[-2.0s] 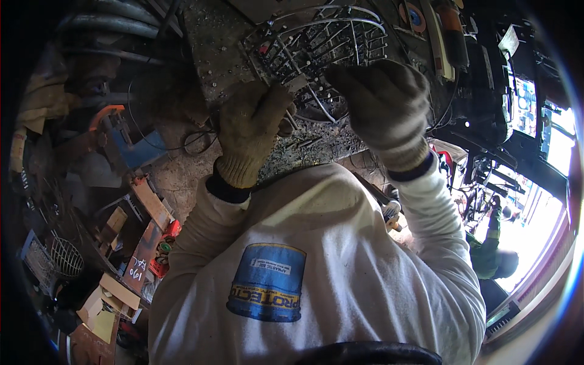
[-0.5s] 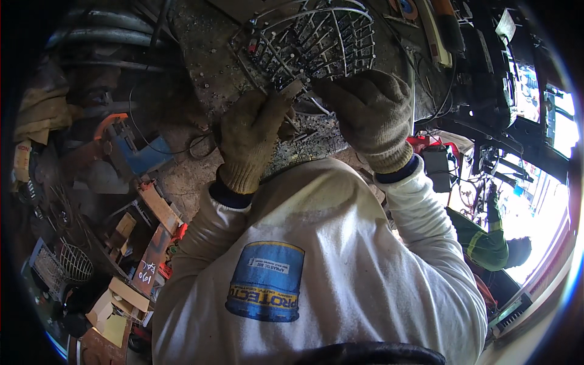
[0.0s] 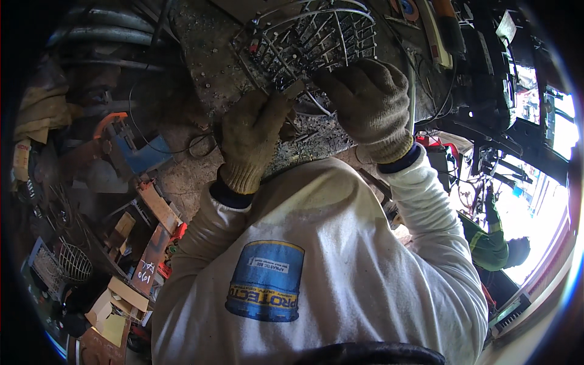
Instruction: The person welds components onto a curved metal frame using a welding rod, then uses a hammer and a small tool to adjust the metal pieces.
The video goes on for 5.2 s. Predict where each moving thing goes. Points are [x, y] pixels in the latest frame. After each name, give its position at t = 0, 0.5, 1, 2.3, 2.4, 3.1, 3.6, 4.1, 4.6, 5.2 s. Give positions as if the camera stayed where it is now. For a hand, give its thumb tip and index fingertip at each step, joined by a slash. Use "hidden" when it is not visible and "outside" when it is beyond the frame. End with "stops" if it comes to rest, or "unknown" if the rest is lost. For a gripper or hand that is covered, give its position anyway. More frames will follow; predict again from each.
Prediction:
small flat metal strip with short rod: [292, 90] [291, 104] [298, 102] [298, 100] [298, 100] [289, 106] [301, 107] [302, 107] [301, 106] [306, 110]
small white marking chalk: [339, 93] [366, 95] [341, 106] [319, 100] [317, 99] [332, 113] [321, 109] [317, 106] [317, 106] [323, 111]
left hand: [285, 99]/[283, 108] [278, 110]/[281, 121] [292, 109]/[293, 121] [292, 106]/[291, 116] [292, 107]/[290, 116] [280, 116]/[285, 123] [293, 117]/[287, 127] [299, 115]/[296, 128] [295, 114]/[290, 123] [302, 120]/[293, 131]
right hand: [327, 97]/[319, 80] [380, 100]/[375, 85] [361, 114]/[352, 99] [325, 113]/[324, 104] [324, 111]/[325, 102] [336, 127]/[336, 118] [327, 126]/[327, 114] [323, 121]/[323, 111] [320, 122]/[321, 114] [331, 125]/[330, 116]

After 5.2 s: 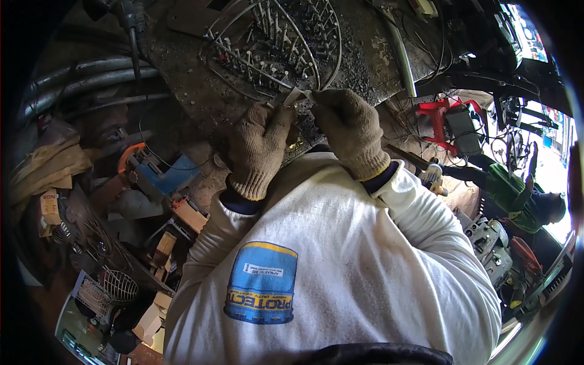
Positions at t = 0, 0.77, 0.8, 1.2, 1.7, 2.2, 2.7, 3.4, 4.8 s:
small flat metal strip with short rod: [291, 98] [292, 98] [292, 98] [288, 98] [278, 113] [276, 60] outside outside [300, 0]
small white marking chalk: [308, 94] [307, 94] [306, 94] [324, 92] [347, 90] [383, 33] [369, 6] [336, 8] [348, 2]
left hand: [289, 109]/[285, 122] [288, 110]/[281, 121] [288, 110]/[281, 121] [282, 110]/[272, 121] [271, 124]/[270, 126] [272, 70]/[263, 65] outside outside [314, 3]/outside
right hand: [320, 106]/[317, 97] [317, 107]/[314, 97] [316, 107]/[313, 97] [309, 119]/[305, 109] [353, 101]/[349, 86] [394, 38]/[385, 29] [382, 9]/[371, 2] [348, 10]/[339, 1] [358, 5]/outside

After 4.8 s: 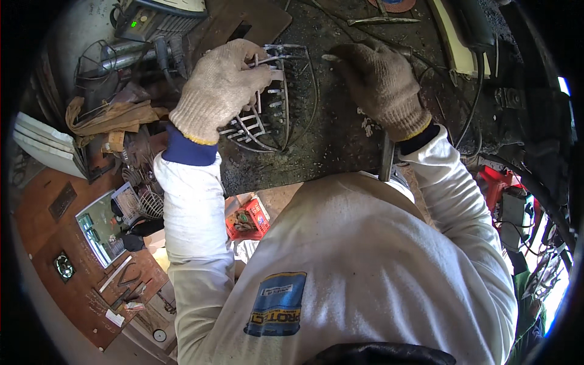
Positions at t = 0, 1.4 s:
small white marking chalk: [329, 57] [306, 83]
right hand: [340, 62]/[337, 50] [319, 89]/[318, 75]

